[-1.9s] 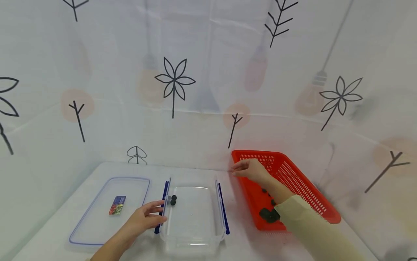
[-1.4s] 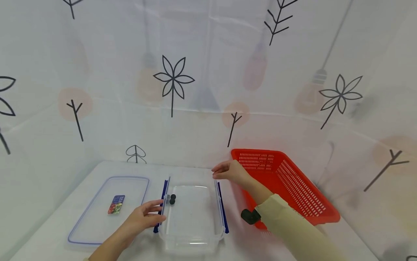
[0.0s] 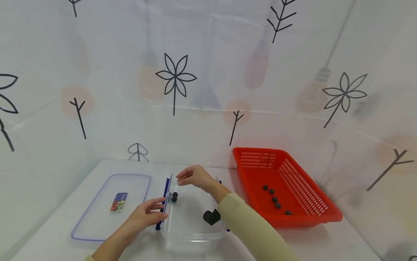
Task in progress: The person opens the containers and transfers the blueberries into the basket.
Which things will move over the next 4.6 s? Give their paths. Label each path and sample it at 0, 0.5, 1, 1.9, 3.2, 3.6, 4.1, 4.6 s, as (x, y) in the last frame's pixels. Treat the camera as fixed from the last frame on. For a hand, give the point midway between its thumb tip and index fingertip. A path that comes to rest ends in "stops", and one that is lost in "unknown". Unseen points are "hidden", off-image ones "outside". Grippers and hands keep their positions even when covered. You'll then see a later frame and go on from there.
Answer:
dark blueberry: (175, 194) (175, 194) (175, 194) (177, 197) (202, 170) (229, 166) (262, 165) (279, 170)
right hand: (182, 182) (182, 187) (183, 194) (183, 198) (208, 171) (235, 167) (268, 166) (286, 172)

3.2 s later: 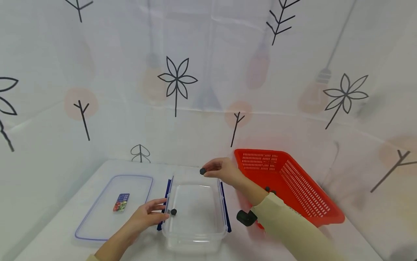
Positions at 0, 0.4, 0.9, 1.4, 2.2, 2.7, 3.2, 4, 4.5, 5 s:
dark blueberry: (203, 171) (229, 167) (263, 166) (280, 171) (266, 193) (266, 193) hidden hidden hidden hidden
right hand: (209, 172) (236, 169) (269, 167) (287, 173) (288, 177) (268, 167) (242, 174) (206, 181) (183, 193) (182, 203)

